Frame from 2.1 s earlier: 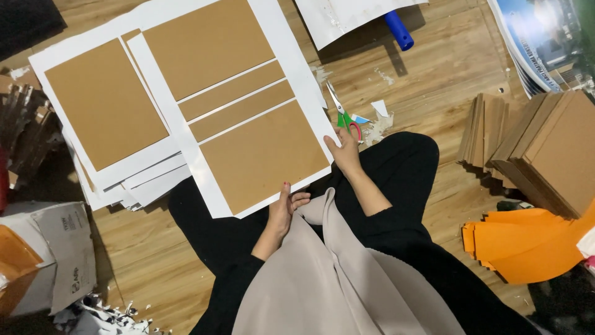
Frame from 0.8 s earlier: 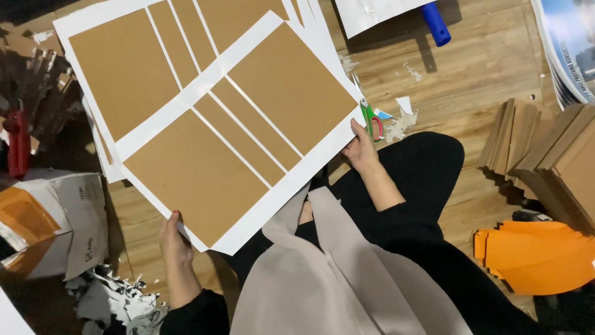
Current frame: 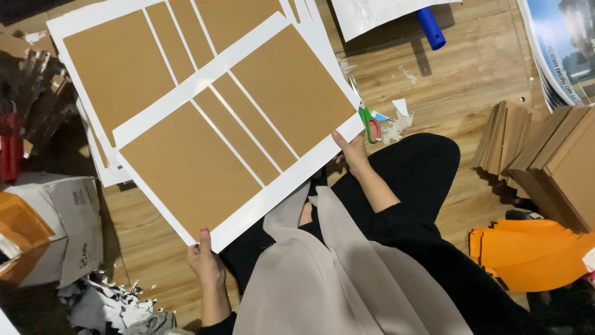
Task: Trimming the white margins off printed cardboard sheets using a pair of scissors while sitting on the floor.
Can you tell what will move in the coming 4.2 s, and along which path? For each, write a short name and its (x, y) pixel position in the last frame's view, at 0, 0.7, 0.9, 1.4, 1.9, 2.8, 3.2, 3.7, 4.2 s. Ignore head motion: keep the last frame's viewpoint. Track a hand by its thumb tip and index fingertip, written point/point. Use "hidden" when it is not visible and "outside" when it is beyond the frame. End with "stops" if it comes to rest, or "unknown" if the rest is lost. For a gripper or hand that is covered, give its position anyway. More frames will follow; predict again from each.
white sheet with brown cardboard panels: (237, 133) (235, 126) (235, 127) (224, 124) hidden hidden hidden hidden hidden
white sheet with brown cardboard panels: (179, 42) (179, 42) (179, 42) (179, 42) (179, 42) (196, 70) (188, 73) (216, 93) (222, 123)
green-handled scissors: (364, 112) (364, 112) (364, 112) (364, 112) (364, 112) (354, 108) (354, 111) (361, 110) (352, 107)
left hand: (202, 233)/(203, 230) (209, 226)/(211, 226) (207, 226)/(207, 227) (168, 225)/(154, 221) (59, 43)/(22, 37) (233, 112)/(222, 89) (240, 112)/(234, 97) (270, 140)/(270, 139) (266, 175)/(265, 172)
right hand: (334, 133)/(335, 138) (333, 132)/(332, 140) (341, 125)/(337, 129) (348, 128)/(357, 119) outside (357, 102)/(362, 102) (354, 138)/(366, 133) (355, 124)/(360, 126) (341, 108)/(336, 123)

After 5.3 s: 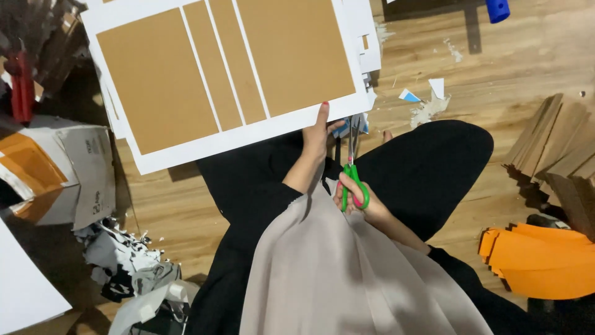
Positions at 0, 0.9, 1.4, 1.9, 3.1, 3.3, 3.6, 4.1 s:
green-handled scissors: (351, 166) (351, 142) (352, 141) (351, 141) (354, 136) stops
left hand: (326, 101)/(319, 100) (330, 106)/(323, 102) (331, 107)/(324, 103) (331, 108)/(327, 105) (331, 109)/(327, 110) (332, 108)/(328, 109) (332, 111)/(329, 113) (332, 109)/(329, 114)
right hand: (345, 173)/(340, 194) (339, 150)/(343, 171) (336, 151)/(341, 170) (336, 149)/(339, 171) (338, 143)/(342, 167) (338, 144)/(343, 167) (338, 143)/(343, 165) (339, 139)/(343, 162)

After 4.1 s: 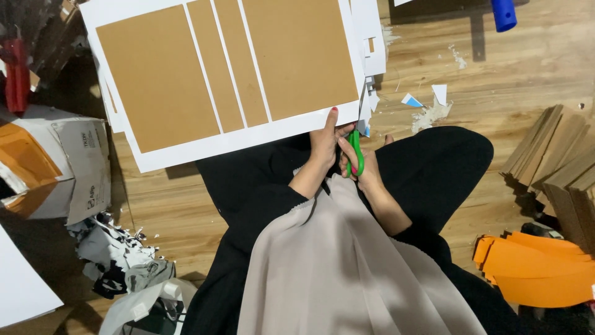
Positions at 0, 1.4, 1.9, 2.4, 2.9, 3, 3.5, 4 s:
white sheet with brown cardboard panels: (229, 65) (231, 62) (235, 64) (236, 67) (241, 77) (242, 78) (256, 71) (212, 54)
green-handled scissors: (356, 132) (354, 133) (357, 130) (358, 130) (361, 130) (362, 131) (381, 127) (383, 115)
left hand: (334, 106)/(330, 110) (306, 114)/(310, 115) (273, 122)/(277, 126) (277, 125)/(281, 129) (287, 132)/(291, 135) (288, 133)/(292, 136) (287, 134)/(289, 135) (190, 125)/(182, 124)
right hand: (341, 137)/(344, 161) (340, 134)/(341, 157) (343, 131)/(344, 152) (344, 128)/(344, 151) (348, 129)/(346, 148) (348, 128)/(346, 148) (358, 126)/(355, 140) (363, 116)/(352, 118)

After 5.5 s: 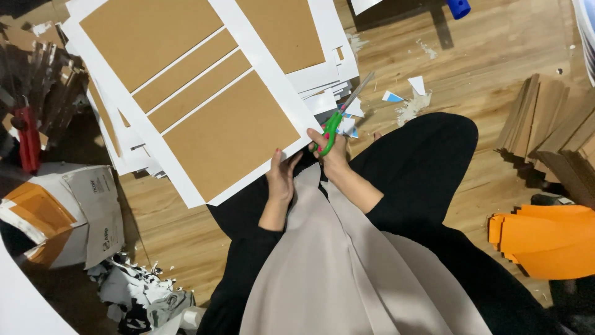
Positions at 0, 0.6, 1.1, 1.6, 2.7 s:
white sheet with brown cardboard panels: (192, 81) (187, 74) (178, 75) stops
green-handled scissors: (339, 114) (326, 138) (315, 148) (311, 143) (310, 147)
left hand: (277, 148)/(276, 140) (293, 116)/(296, 121) (291, 110)/(289, 115) (289, 113)/(291, 117) (288, 120)/(290, 123)
right hand: (310, 128)/(319, 131) (312, 150)/(315, 164) (304, 164)/(311, 177) stops

